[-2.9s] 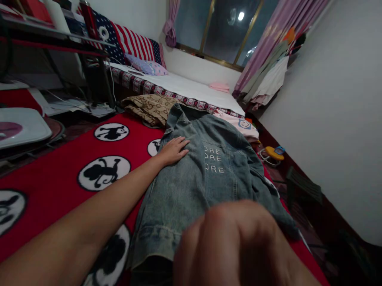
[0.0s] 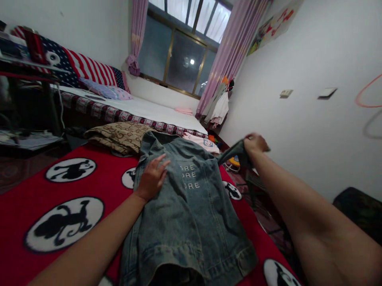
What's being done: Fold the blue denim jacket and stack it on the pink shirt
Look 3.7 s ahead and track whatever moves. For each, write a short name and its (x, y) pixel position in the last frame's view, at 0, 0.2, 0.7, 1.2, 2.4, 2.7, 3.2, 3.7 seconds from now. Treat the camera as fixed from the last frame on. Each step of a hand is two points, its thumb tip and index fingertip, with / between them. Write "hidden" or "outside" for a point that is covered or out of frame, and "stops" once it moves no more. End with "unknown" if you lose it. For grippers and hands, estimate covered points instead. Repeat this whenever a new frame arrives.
blue denim jacket: (182, 199) (181, 199) (175, 205) (175, 207) (161, 200) (162, 200) (162, 203) (166, 203)
left hand: (167, 172)/(172, 164) (175, 187)/(187, 184) (169, 178)/(172, 161) (160, 169)/(166, 159) (162, 169)/(164, 161) (162, 156)/(164, 149) (169, 184)/(170, 166) (155, 258)/(164, 238)
right hand: (244, 141)/(242, 140) (189, 135)/(181, 125) (218, 225)/(217, 204) (224, 212)/(221, 216) (185, 197)/(184, 197) (191, 192)/(190, 193) (175, 210)/(172, 199) (191, 199)/(187, 195)

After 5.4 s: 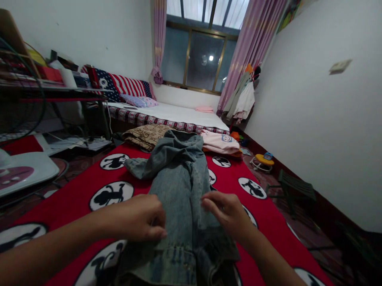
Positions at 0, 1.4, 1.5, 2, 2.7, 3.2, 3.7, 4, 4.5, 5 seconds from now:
blue denim jacket: (181, 191) (179, 184) (180, 183) (179, 188) (172, 196) (173, 197) (174, 196) (177, 194) (179, 194) (176, 189)
left hand: (163, 234)/(154, 236) (189, 144)/(190, 144) (189, 137)/(189, 138) (193, 149)/(198, 145) (171, 167)/(167, 160) (165, 163)/(163, 164) (167, 168)/(167, 163) (187, 194)/(184, 194) (190, 192)/(193, 191) (181, 189)/(188, 191)
right hand: (203, 203)/(198, 206) (190, 191)/(185, 188) (190, 191)/(185, 187) (188, 191)/(184, 184) (198, 184)/(192, 184) (193, 186)/(188, 191) (195, 185)/(189, 189) (201, 182)/(194, 184) outside/(199, 226) (200, 267)/(198, 246)

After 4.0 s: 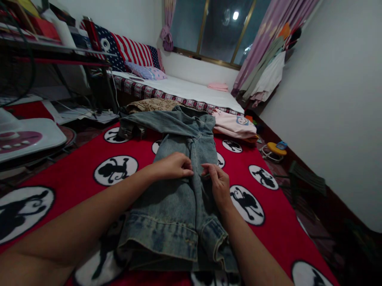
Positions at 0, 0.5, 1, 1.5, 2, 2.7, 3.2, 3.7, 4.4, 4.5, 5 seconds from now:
blue denim jacket: (182, 175) (184, 175) (182, 170) (179, 163) (178, 160) (189, 162) (189, 163) (189, 164) (188, 157) (187, 156) (187, 166)
left hand: (193, 176)/(190, 176) (196, 174)/(199, 174) (187, 170)/(194, 172) (175, 145)/(173, 145) (158, 104)/(157, 107) (171, 202)/(183, 192) (182, 137)/(184, 132) (180, 135)/(180, 136) (174, 138)/(180, 136) (172, 138)/(177, 136) (174, 141)/(176, 138)
right hand: (210, 165)/(201, 166) (212, 275)/(203, 210) (204, 256)/(203, 232) (185, 148)/(189, 140) (189, 146)/(192, 140) (217, 138)/(209, 138) (213, 149)/(214, 141) (218, 143)/(214, 144) (205, 125)/(201, 117) (203, 122)/(198, 116) (198, 137)/(194, 130)

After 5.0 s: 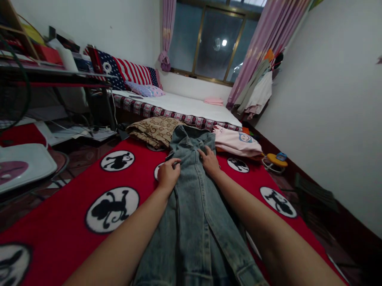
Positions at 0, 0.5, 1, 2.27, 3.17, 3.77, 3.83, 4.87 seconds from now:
blue denim jacket: (193, 192) (193, 204) (194, 191) (198, 144) (195, 161) (195, 168) (195, 179) (194, 199)
left hand: (178, 164)/(180, 160) (177, 160)/(177, 158) (150, 200)/(174, 189) unknown
right hand: (203, 157)/(198, 150) (210, 239)/(198, 218) (252, 246)/(243, 221) (224, 142)/(233, 133) (212, 166)/(217, 162) (217, 176)/(221, 166) (221, 184)/(223, 174) (209, 161)/(210, 153)

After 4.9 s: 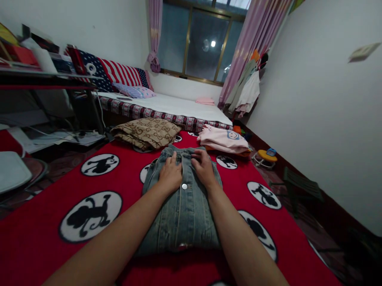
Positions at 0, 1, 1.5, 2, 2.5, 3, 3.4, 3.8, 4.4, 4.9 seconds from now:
left hand: (182, 169)/(185, 163) (186, 159)/(182, 142) (194, 177)/(190, 165) (190, 172)/(191, 165) (177, 167)/(174, 155) (169, 167)/(170, 156) (165, 164)/(162, 153) stops
right hand: (195, 159)/(196, 152) (176, 171)/(169, 166) (204, 159)/(207, 158) (193, 159)/(192, 150) (177, 167)/(181, 155) (180, 167)/(186, 154) (180, 169)/(187, 157) (170, 256)/(174, 199) (187, 246)/(176, 203) (180, 246)/(182, 203)

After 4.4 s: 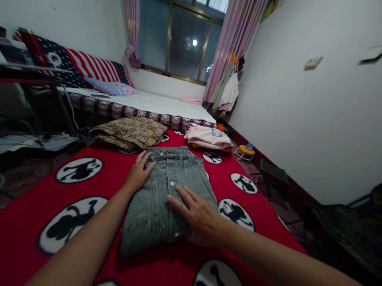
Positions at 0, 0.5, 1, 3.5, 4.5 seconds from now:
blue denim jacket: (169, 195) (170, 195) (171, 194) (206, 130) (208, 131)
left hand: (154, 163)/(152, 153) (154, 163)/(152, 153) (154, 163)/(152, 153) (148, 162)/(145, 158) (145, 164)/(150, 159)
right hand: (181, 236)/(168, 198) (174, 237)/(173, 198) (174, 235)/(173, 199) (223, 128)/(226, 125) (189, 155)/(195, 149)

